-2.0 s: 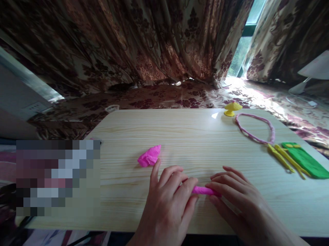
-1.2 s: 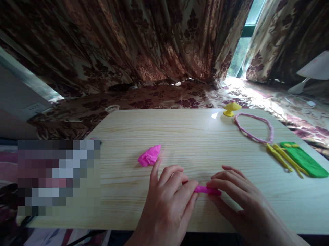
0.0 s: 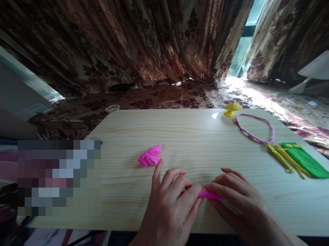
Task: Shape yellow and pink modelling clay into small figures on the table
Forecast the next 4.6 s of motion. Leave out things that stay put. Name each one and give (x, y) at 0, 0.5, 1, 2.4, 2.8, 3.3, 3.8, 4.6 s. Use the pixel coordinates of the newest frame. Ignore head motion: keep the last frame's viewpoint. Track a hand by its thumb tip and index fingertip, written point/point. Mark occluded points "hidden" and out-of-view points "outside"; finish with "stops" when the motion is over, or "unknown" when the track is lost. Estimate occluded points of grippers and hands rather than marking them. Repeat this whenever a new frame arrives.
pink clay stick: (204, 194) (203, 194) (200, 192) (203, 190) (204, 190) (208, 182) (227, 164) (230, 163)
large pink clay lump: (150, 156) (150, 156) (150, 156) (150, 156) (150, 156) (150, 156) (150, 156) (172, 170)
left hand: (199, 195)/(205, 192) (199, 196)/(204, 194) (191, 194)/(198, 186) (183, 187)/(190, 186) (183, 184)/(188, 187) (180, 188)/(191, 178) (146, 159)/(142, 147) (173, 174)/(173, 157)
right hand: (216, 202)/(205, 191) (215, 200)/(204, 192) (215, 198)/(205, 190) (223, 199)/(217, 192) (225, 197)/(216, 188) (216, 187)/(211, 185) (235, 175)/(232, 158) (187, 185)/(183, 173)

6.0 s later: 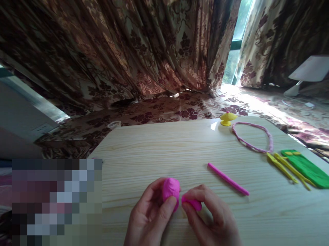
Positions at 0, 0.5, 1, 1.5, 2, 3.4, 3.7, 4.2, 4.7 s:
large pink clay lump: (171, 191) (173, 204) (176, 213) (166, 211) (162, 212) (125, 161) stops
small rounded pink clay piece: (192, 203) (192, 193) (197, 207) (188, 211) (193, 214) (190, 196) (191, 201) hidden hidden
left hand: (171, 193)/(166, 179) (182, 208)/(181, 187) (182, 217)/(186, 196) (165, 216)/(168, 192) (166, 218)/(168, 198) (189, 196)/(191, 186) (192, 198)/(196, 193) (191, 210)/(196, 194) (148, 198)/(174, 174)
right hand: (190, 205)/(187, 205) (191, 209)/(191, 184) (191, 210)/(187, 205) (182, 227)/(185, 184) (183, 217)/(173, 214) (197, 207)/(193, 202) (198, 207)/(195, 200) (199, 194)/(194, 166) (147, 233)/(149, 185)

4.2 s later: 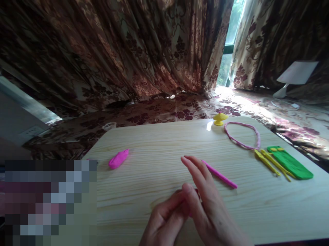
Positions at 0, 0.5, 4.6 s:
left hand: (183, 202)/(187, 188) (143, 193)/(167, 170) (158, 183)/(178, 171)
right hand: (190, 187)/(186, 162) (141, 224)/(143, 180) (140, 226)/(136, 187)

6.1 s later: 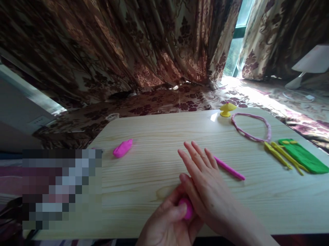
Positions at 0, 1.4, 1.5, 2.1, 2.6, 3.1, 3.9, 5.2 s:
small rounded pink clay piece: (186, 208) (190, 197) (188, 195) (184, 193) (168, 184) (169, 183) (178, 192) (183, 195)
right hand: (189, 174)/(181, 152) (195, 210)/(188, 186) (195, 206)/(187, 186) (191, 206)/(188, 174) (186, 190)/(186, 160) (182, 191)/(173, 173) (185, 196)/(180, 191) (187, 197)/(182, 195)

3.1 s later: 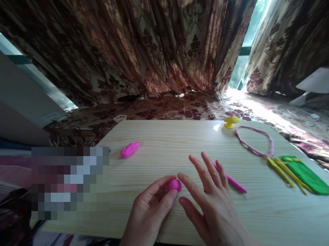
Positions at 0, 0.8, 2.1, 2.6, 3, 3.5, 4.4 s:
small rounded pink clay piece: (175, 186) (183, 195) (189, 199) (186, 196) (186, 196) (187, 195) (186, 198)
left hand: (178, 189)/(177, 177) (186, 200)/(187, 189) (188, 205)/(190, 203) (188, 199)/(191, 198) (187, 196)/(190, 190) (189, 195)/(193, 195) (185, 196)/(187, 192)
right hand: (187, 195)/(179, 177) (189, 199)/(185, 194) (192, 201)/(187, 198) (192, 202)/(185, 198) (192, 202)/(186, 199) (189, 206)/(186, 203) (192, 202)/(187, 201)

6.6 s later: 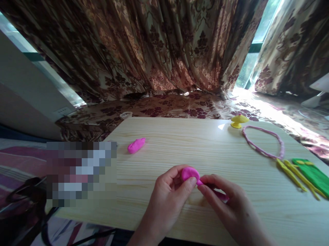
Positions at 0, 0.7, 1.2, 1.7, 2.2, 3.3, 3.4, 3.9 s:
pink clay stick: (215, 193) (218, 190) (217, 190) (216, 188) (216, 190) (210, 202) (204, 197) (194, 187)
small rounded pink clay piece: (190, 175) (191, 174) (190, 174) (189, 175) (192, 173) (200, 165) (203, 162) (195, 160)
left hand: (196, 178)/(198, 174) (197, 176)/(198, 173) (197, 177)/(197, 175) (198, 177)/(197, 176) (193, 173)/(196, 169) (203, 176)/(197, 162) (199, 175)/(196, 162) (187, 165)/(193, 162)
right hand: (201, 188)/(195, 185) (203, 185)/(196, 180) (204, 187)/(197, 183) (205, 187)/(198, 182) (205, 186)/(198, 180) (210, 171)/(206, 177) (212, 173)/(209, 177) (207, 161)/(200, 154)

